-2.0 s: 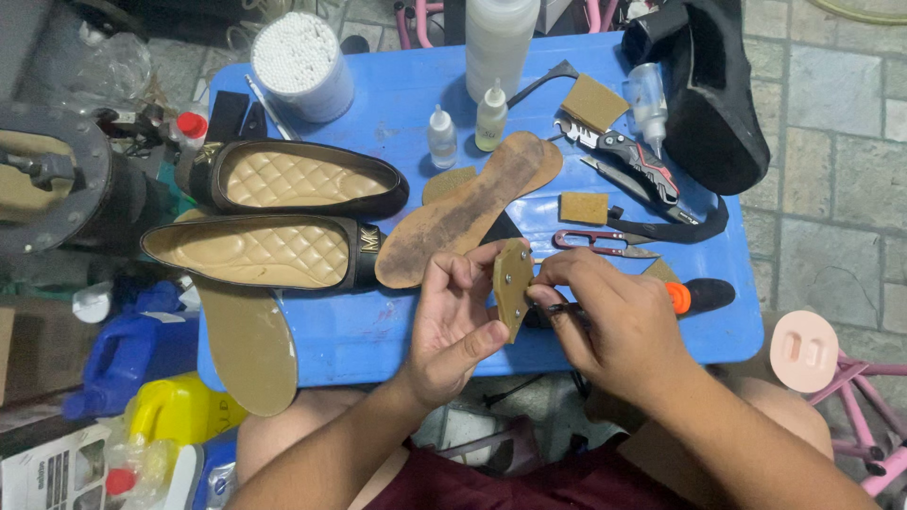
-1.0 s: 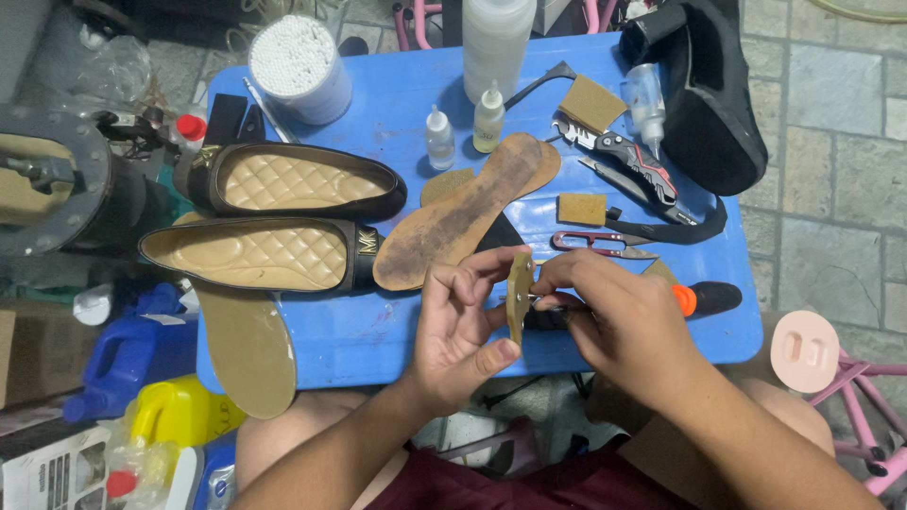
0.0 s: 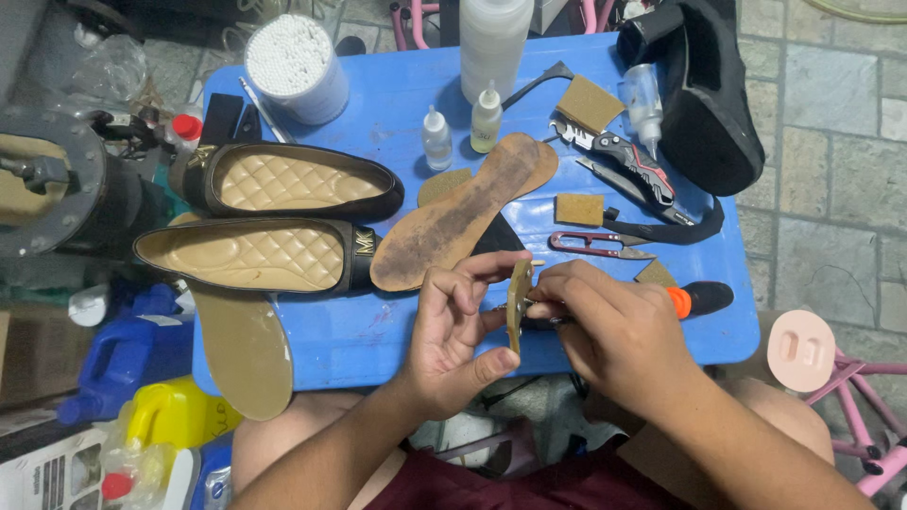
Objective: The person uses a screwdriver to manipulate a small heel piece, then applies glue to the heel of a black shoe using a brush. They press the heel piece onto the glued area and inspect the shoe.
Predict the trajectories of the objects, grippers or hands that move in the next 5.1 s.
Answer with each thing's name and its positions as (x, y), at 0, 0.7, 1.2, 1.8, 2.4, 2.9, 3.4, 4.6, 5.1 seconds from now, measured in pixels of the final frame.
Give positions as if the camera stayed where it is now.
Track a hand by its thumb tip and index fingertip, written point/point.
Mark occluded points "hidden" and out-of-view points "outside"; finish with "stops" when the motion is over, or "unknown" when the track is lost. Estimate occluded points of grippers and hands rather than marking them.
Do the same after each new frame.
tan heel piece with screws: (519, 303) (519, 302) (508, 289) (492, 269) (486, 265) (494, 271) (500, 277) (508, 282) (516, 294)
black and orange screwdriver: (677, 302) (673, 300) (676, 295) (669, 290) (695, 284) (709, 278) (708, 273) (655, 290) (657, 286)
left hand: (514, 358)/(475, 304) (518, 355)/(475, 305) (498, 333)/(465, 289) (472, 297)/(450, 270) (482, 295)/(449, 265) (488, 301)/(457, 265) (494, 306)/(458, 273) (510, 333)/(462, 280) (522, 344)/(476, 289)
right hand: (564, 322)/(548, 289) (541, 304)/(549, 292) (545, 302)/(548, 286) (548, 290)/(546, 270) (543, 300)/(532, 277) (562, 303)/(532, 282) (563, 301)/(533, 276) (540, 298)/(532, 274) (542, 302)/(535, 276)

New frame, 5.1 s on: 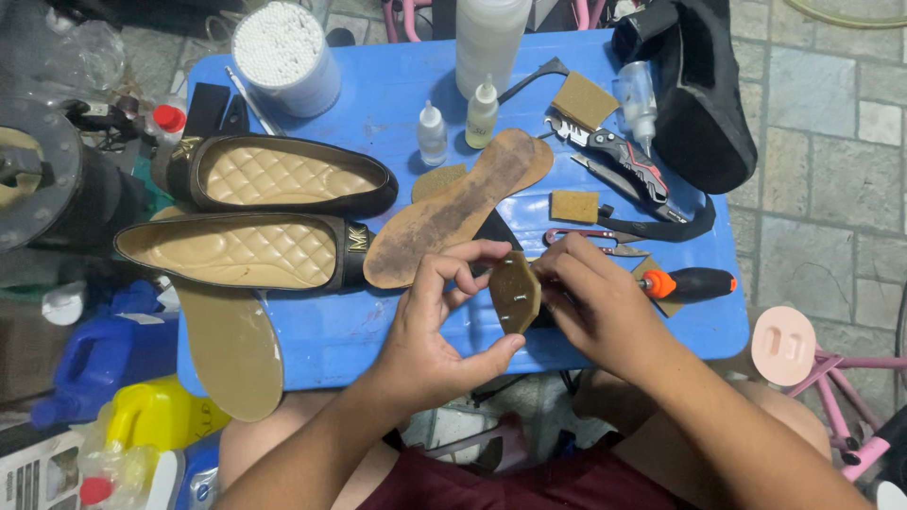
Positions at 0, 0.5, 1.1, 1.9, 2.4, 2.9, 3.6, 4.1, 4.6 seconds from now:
tan heel piece with screws: (514, 292) (520, 298) (512, 295) (506, 285) (511, 288) (499, 274) (512, 282) (507, 278) (503, 278)
black and orange screwdriver: (656, 283) (664, 310) (655, 276) (652, 271) (654, 261) (653, 262) (654, 268) (652, 262) (666, 274)
left hand: (520, 342)/(474, 287) (522, 352)/(480, 296) (516, 344)/(473, 290) (507, 332)/(464, 278) (516, 339)/(471, 283) (498, 322)/(458, 266) (522, 330)/(474, 278) (513, 328)/(464, 274) (509, 326)/(462, 275)
right hand: (541, 299)/(533, 273) (553, 304)/(539, 283) (548, 295)/(531, 271) (528, 288)/(527, 268) (538, 289)/(529, 259) (526, 288)/(527, 265) (536, 289)/(521, 258) (528, 282)/(525, 260) (541, 288)/(524, 263)

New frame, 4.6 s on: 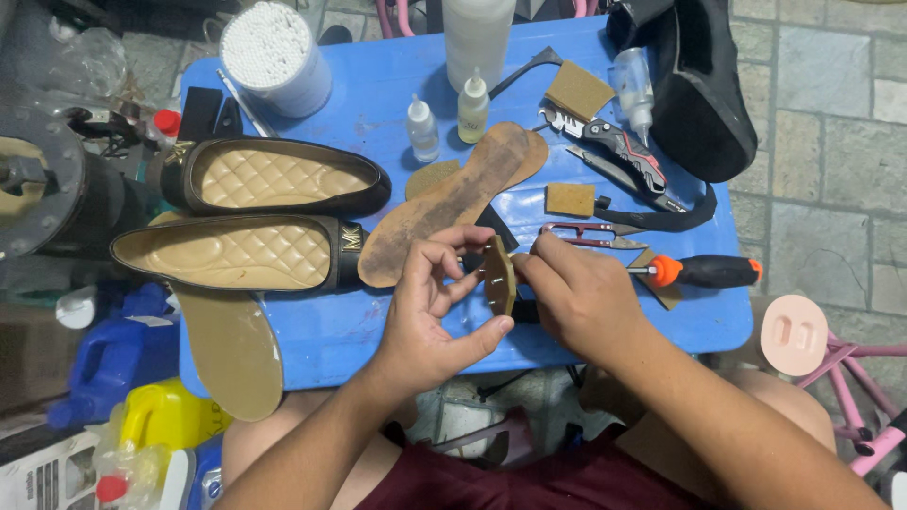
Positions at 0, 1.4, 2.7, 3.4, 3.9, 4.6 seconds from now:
tan heel piece with screws: (497, 276) (513, 300) (459, 321) (509, 323) (511, 330) (512, 330)
black and orange screwdriver: (662, 271) (690, 284) (761, 197) (602, 315) (588, 306) (584, 301)
left hand: (504, 325)/(457, 274) (504, 336)/(496, 280) (475, 354)/(434, 291) (514, 372)/(478, 283) (514, 378)/(487, 283) (512, 375)/(488, 287)
right hand: (537, 286)/(519, 261) (564, 288)/(561, 264) (741, 190)/(742, 174) (568, 325)/(550, 315) (550, 322)/(546, 313) (549, 323)/(544, 317)

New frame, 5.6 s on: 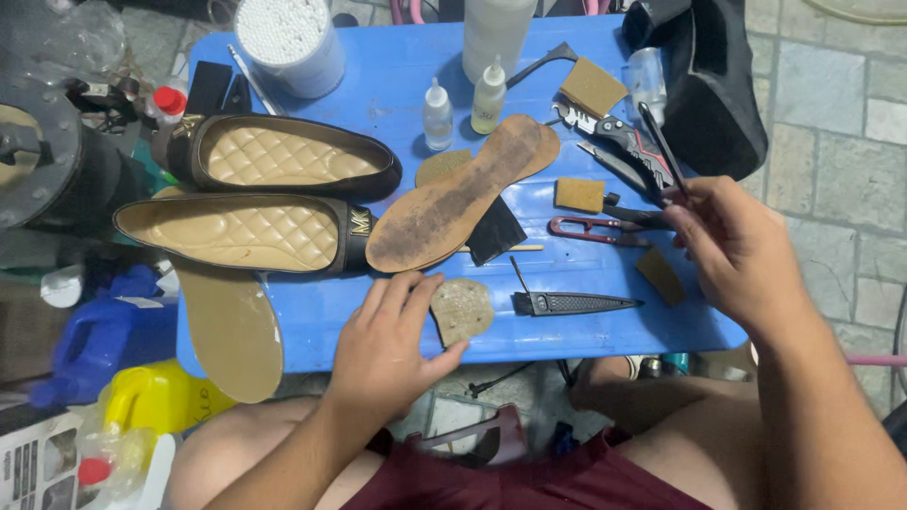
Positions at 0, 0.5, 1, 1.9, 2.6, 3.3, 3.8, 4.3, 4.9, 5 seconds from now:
tan heel piece with screws: (462, 310) (426, 303) stops
black and orange screwdriver: (677, 181) (635, 193) (661, 236) stops
black high-heeled shoe: (706, 85) (706, 85) (695, 86) (705, 398) outside (479, 453) (481, 453) (485, 456) (507, 470) (503, 469)
small clear bottle with blue label: (646, 81) (646, 81) (646, 81) (646, 81) (646, 81) (660, 68) (668, 81) (652, 89) (637, 85) (637, 85)
left hand: (460, 347)/(437, 277) (411, 329)/(410, 319) (542, 401)/(539, 391) (541, 442)/(513, 311) (526, 397)/(527, 365) (499, 383)/(497, 340) (497, 383)/(496, 342) (495, 388)/(495, 345) (524, 421)/(527, 387) (521, 417)/(525, 385)
right hand: (672, 216)/(673, 197) (644, 218)/(648, 195) (677, 140)/(757, 49) (769, 467)/(763, 361) (698, 167)/(734, 139) (677, 70)/(707, 46) (662, 92)/(696, 66) (645, 108)/(674, 78) (659, 110)/(722, 40) (658, 134)/(720, 77)

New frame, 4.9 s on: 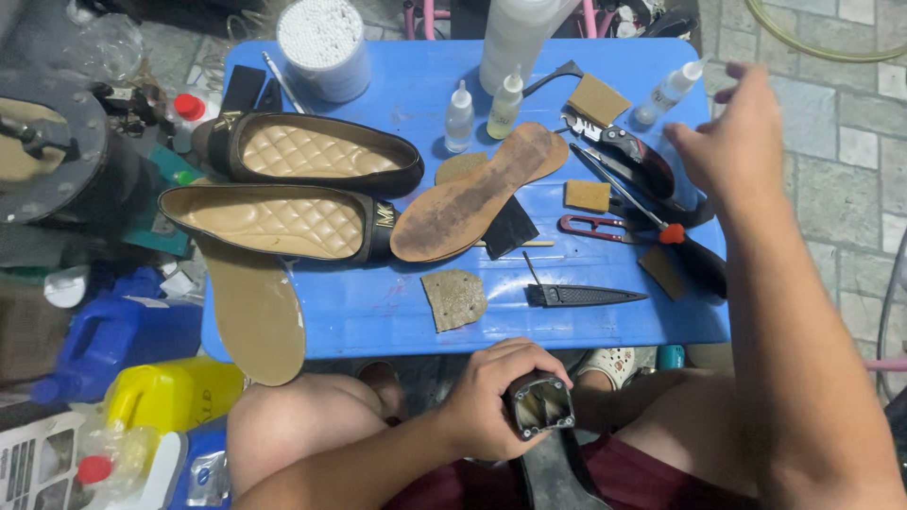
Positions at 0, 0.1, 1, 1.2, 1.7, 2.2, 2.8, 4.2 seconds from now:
black high-heeled shoe: (556, 450) (554, 449) (545, 437) (545, 436) (545, 439) (536, 439) (524, 433) (560, 435)
large white squeeze bottle: (519, 37) (519, 37) (519, 37) (519, 37) (519, 37) (519, 37) (534, 42) (659, 225)
left hand: (552, 417)/(557, 382) (550, 413)/(555, 380) (545, 385)/(539, 348) (548, 392)/(542, 345) (548, 391)/(544, 347) (530, 392)/(531, 356) (522, 387)/(520, 351) (554, 379)/(547, 330)
right hand: (670, 128)/(728, 66) (673, 148)/(731, 98) (544, 411)/(530, 342) (545, 411)/(535, 339) (561, 426)/(544, 340) (572, 97)/(587, 62) outside/(529, 26) (658, 261)/(658, 193)

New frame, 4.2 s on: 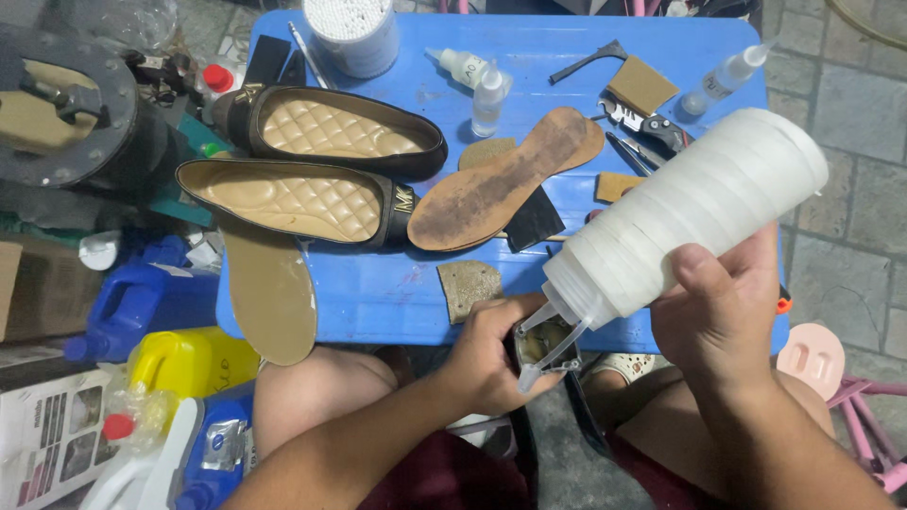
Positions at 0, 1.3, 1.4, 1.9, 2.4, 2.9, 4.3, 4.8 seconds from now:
large white squeeze bottle: (687, 213) (713, 220) (716, 219) (738, 218) (754, 218) (760, 235) (693, 257) (701, 209)
right hand: (683, 252)/(689, 179) (699, 267)/(738, 194) (695, 267)/(735, 194) (721, 260)/(770, 190) (749, 261)/(779, 193) (754, 274)/(775, 206) (672, 298)/(701, 219) (712, 236)/(715, 189)

